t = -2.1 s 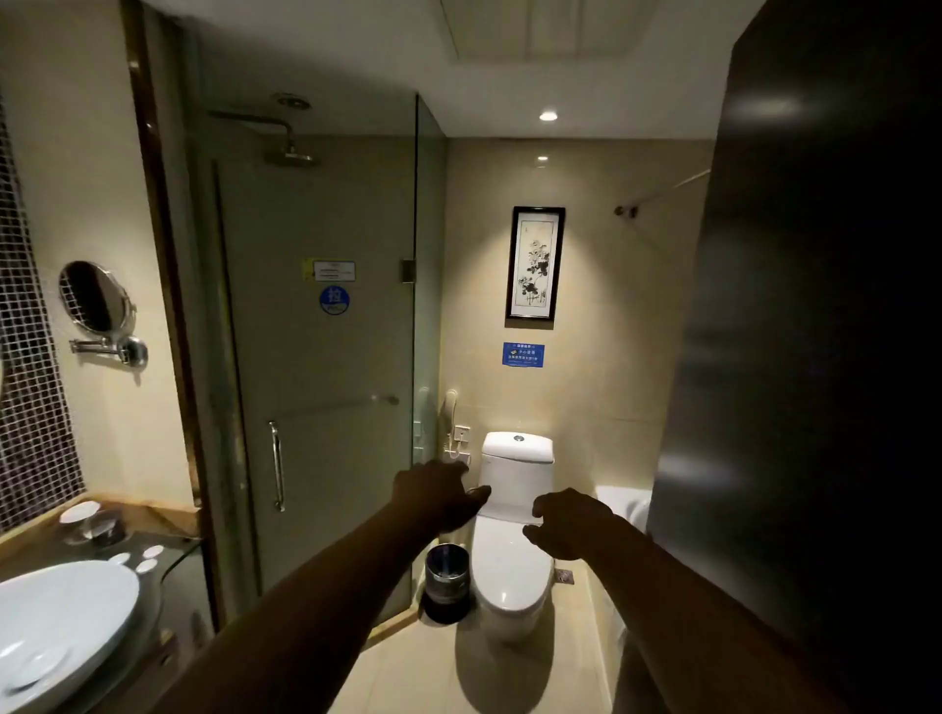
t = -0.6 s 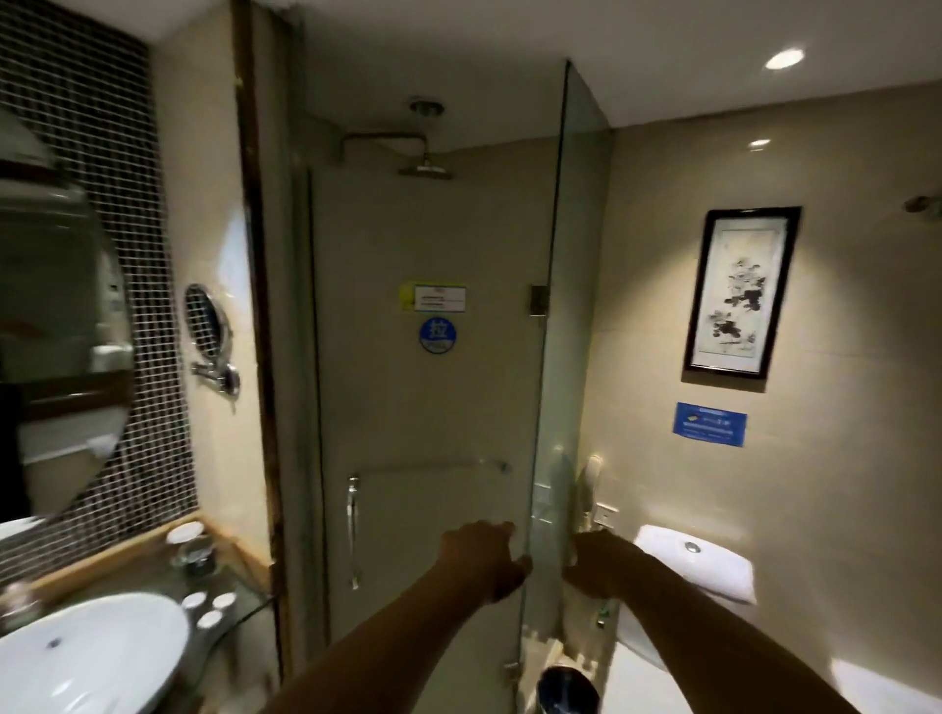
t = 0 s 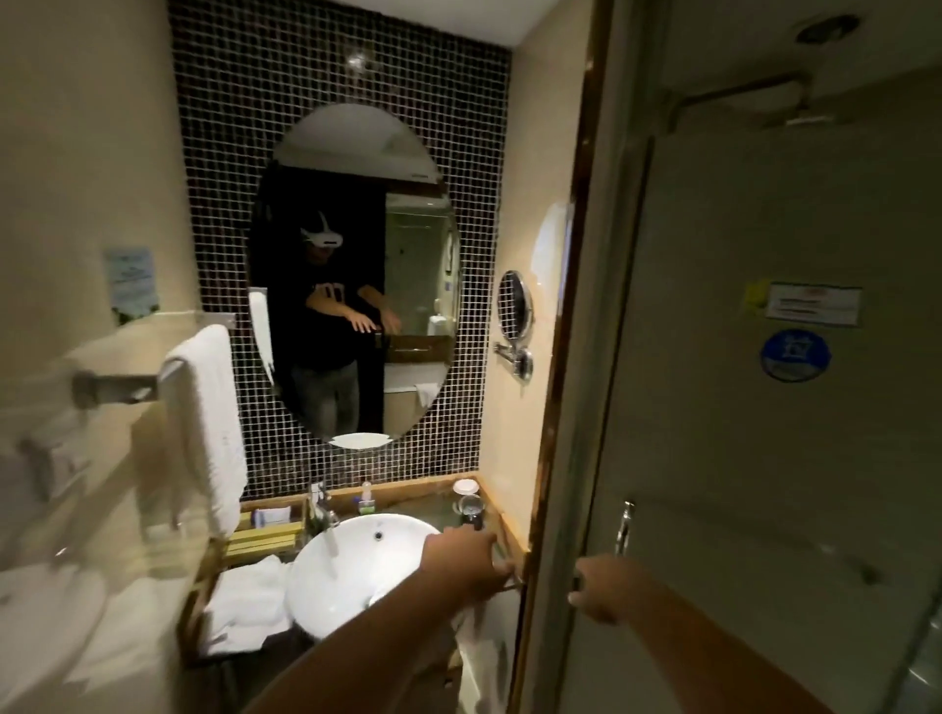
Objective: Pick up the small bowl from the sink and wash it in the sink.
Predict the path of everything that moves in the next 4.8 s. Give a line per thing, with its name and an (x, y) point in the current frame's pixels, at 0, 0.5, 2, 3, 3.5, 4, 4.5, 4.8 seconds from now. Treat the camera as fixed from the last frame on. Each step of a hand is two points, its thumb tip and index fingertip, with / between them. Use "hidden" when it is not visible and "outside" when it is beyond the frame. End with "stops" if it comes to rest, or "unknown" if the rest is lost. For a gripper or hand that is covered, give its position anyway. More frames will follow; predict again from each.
small white shell-shaped bowl: (384, 595) (384, 595) (384, 595) (382, 595) (384, 595) (366, 543) (357, 522) (349, 528)
left hand: (521, 564)/(497, 555) (421, 491)/(402, 486) (380, 489)/(371, 489) (370, 601)/(372, 600) (365, 596)/(370, 591) (344, 570)/(341, 558) (328, 569)/(323, 560) (299, 575)/(292, 562)
right hand: (572, 596)/(583, 578) (445, 507)/(451, 501) (383, 464)/(384, 462) (394, 587)/(392, 586) (398, 582)/(395, 581) (381, 536)/(376, 536) (374, 520)/(374, 518) (363, 520)/(367, 523)

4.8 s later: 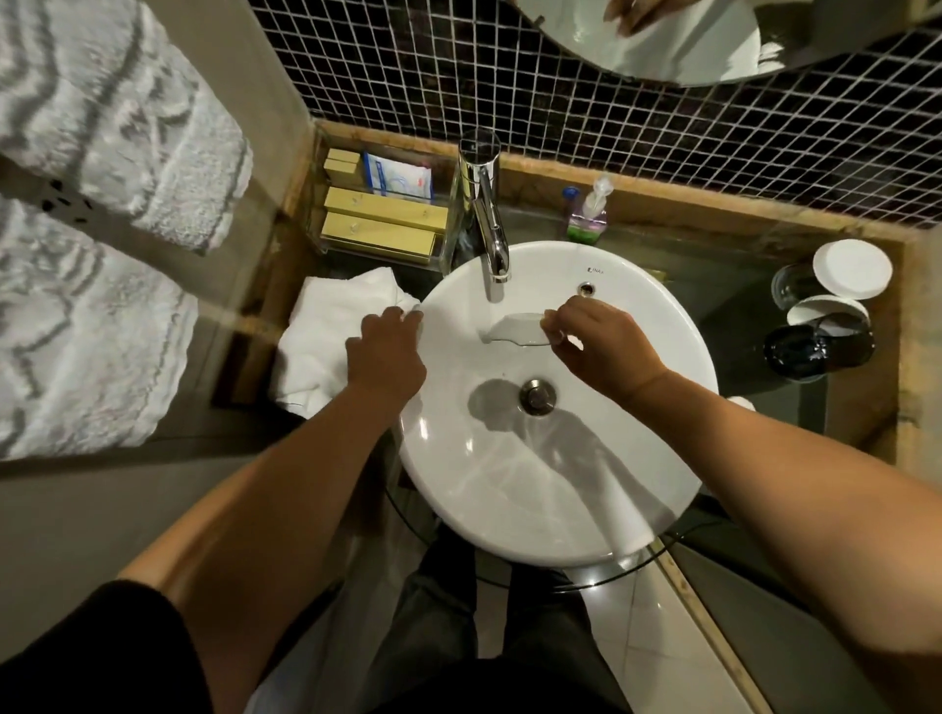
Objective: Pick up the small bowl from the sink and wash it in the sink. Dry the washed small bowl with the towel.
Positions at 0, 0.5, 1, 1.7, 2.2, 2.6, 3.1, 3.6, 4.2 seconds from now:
small white shell-shaped bowl: (520, 331) (483, 356) (436, 355) (437, 360) (428, 367) (469, 364) (379, 377) (372, 417) (403, 417)
white hand towel: (333, 333) (333, 330) (393, 324) (388, 336) (379, 344) (418, 334) (420, 448) (340, 401) (369, 338)
left hand: (419, 351)/(414, 313) (398, 338)/(380, 304) (386, 357)/(392, 306) (426, 410)/(438, 353) (430, 387)/(447, 358) (417, 390)/(451, 363) (425, 380)/(427, 322) (311, 355)/(329, 309) (352, 403)/(349, 351)
right hand: (558, 323)/(565, 333) (512, 364)/(517, 359) (472, 362)/(480, 357) (460, 370)/(435, 322) (450, 391)/(418, 361) (504, 367)/(481, 353) (431, 352)/(432, 307) (417, 385)/(423, 301) (451, 396)/(442, 366)

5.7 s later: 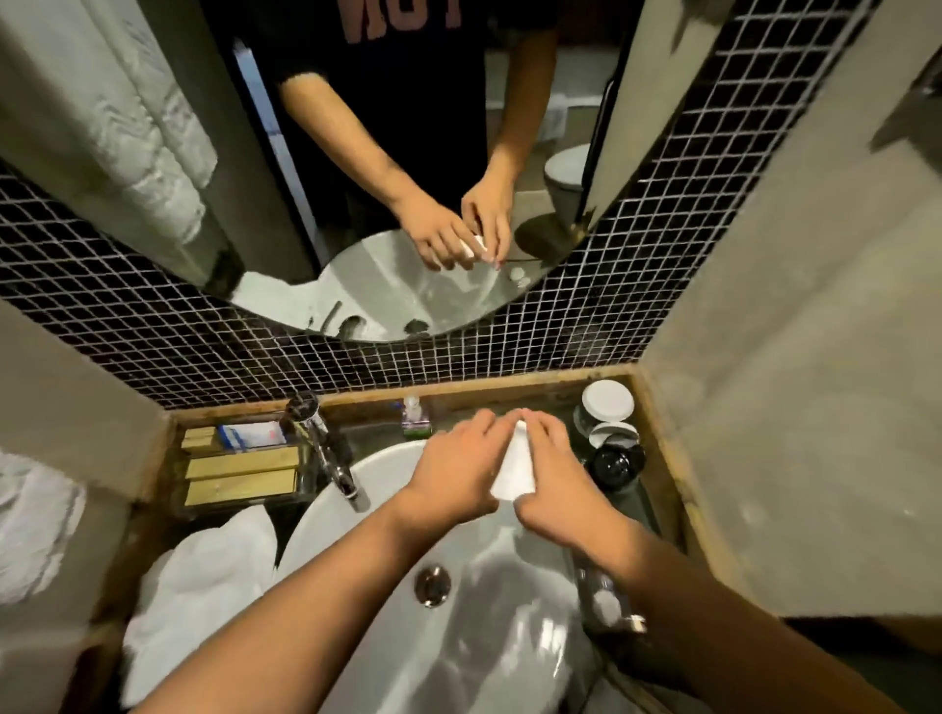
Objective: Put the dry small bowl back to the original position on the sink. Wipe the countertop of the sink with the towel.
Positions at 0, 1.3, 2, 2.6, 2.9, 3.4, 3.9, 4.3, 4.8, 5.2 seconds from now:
small white shell-shaped bowl: (514, 464) (530, 446) (536, 433) (525, 435) stops
small round white soap: (626, 576) (626, 576) (626, 576) (626, 576) (625, 580) (584, 523) (553, 473) (542, 450) (529, 432) (526, 432)
left hand: (501, 500)/(517, 410) (531, 452)/(523, 414) (545, 479)/(539, 415) (601, 551)/(605, 523) (601, 552)/(601, 524) (562, 483)/(560, 468) (540, 437)/(534, 429) (532, 435)/(532, 426) (521, 438)/(521, 422) (520, 442)/(517, 415)
right hand: (523, 505)/(522, 413) (537, 451)/(530, 423) (554, 482)/(547, 443) (630, 587)/(627, 552) (618, 586)/(625, 561) (575, 531)/(583, 516) (545, 481)/(551, 467) (537, 458)/(540, 448) (521, 432)/(524, 422) (525, 439)/(528, 427)

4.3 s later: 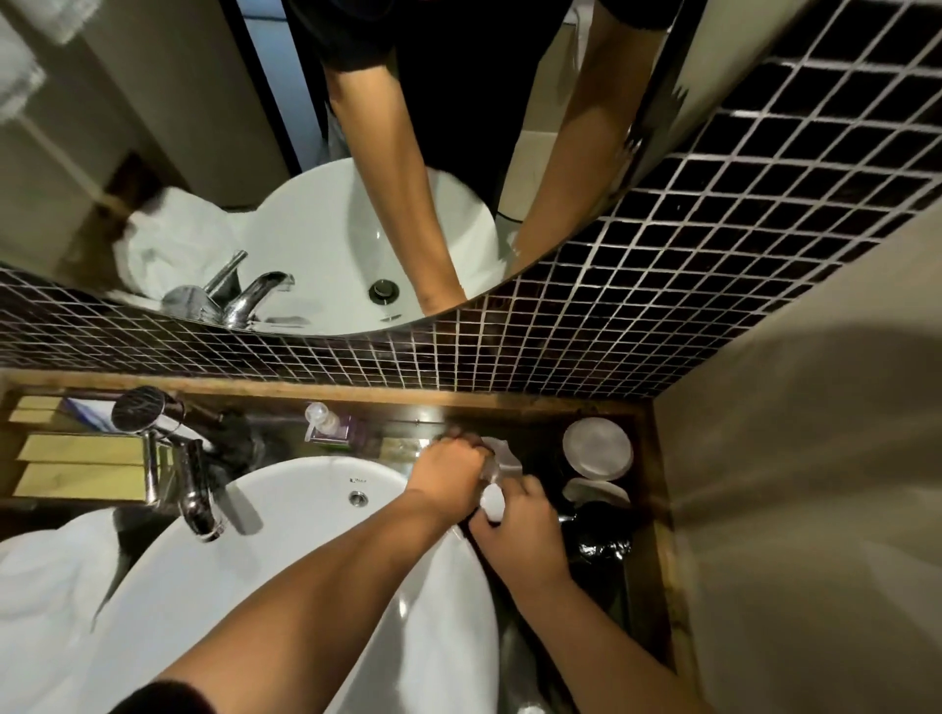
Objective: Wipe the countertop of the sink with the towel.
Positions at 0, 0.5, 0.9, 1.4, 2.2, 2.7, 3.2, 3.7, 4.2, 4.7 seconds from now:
small round white soap: (492, 502) (482, 472) (479, 468) (485, 477) (485, 477) hidden hidden hidden hidden hidden
small round white soap: hidden hidden hidden hidden (522, 689) (477, 498) (481, 477) (476, 471) stops
left hand: (487, 474)/(490, 458) (470, 476)/(477, 452) (469, 481)/(473, 441) (497, 574)/(506, 524) (503, 668)/(518, 608) (446, 545)/(457, 504) (459, 506)/(469, 461) (472, 519)/(468, 468) (461, 521)/(467, 465) (464, 518)/(471, 458)
right hand: (483, 512)/(492, 496) (470, 470)/(480, 453) (476, 477)/(485, 459) (511, 600)/(507, 562) (525, 707)/(527, 668) (464, 517)/(476, 481) (475, 481)/(479, 463) (478, 486)/(477, 452) (483, 485)/(476, 455) (478, 488)/(474, 448)

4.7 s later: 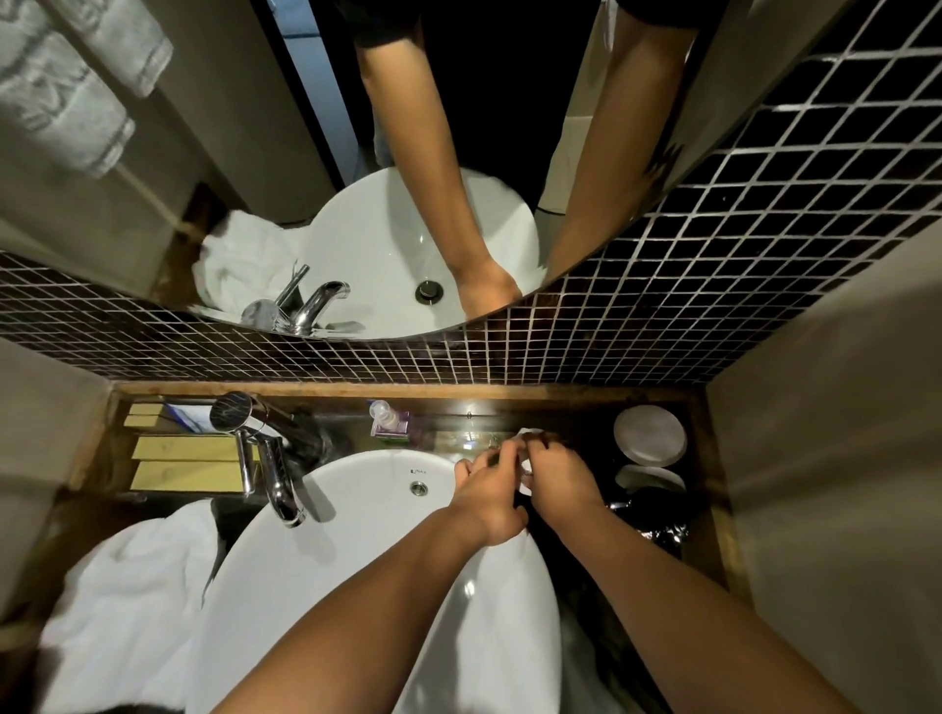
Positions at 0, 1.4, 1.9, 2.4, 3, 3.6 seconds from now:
white hand towel: (130, 604) (130, 604) (130, 604) (134, 594) (183, 567) (172, 571)
left hand: (519, 505)/(524, 448) (509, 479)/(501, 444) (388, 559)/(386, 513) (132, 660)/(111, 607) (170, 653)/(146, 607) (178, 666)/(127, 605)
right hand: (532, 477)/(525, 438) (530, 496)/(551, 449) (453, 554)/(458, 493) (141, 668)/(136, 609) (140, 633)/(128, 584) (143, 661)/(134, 593)

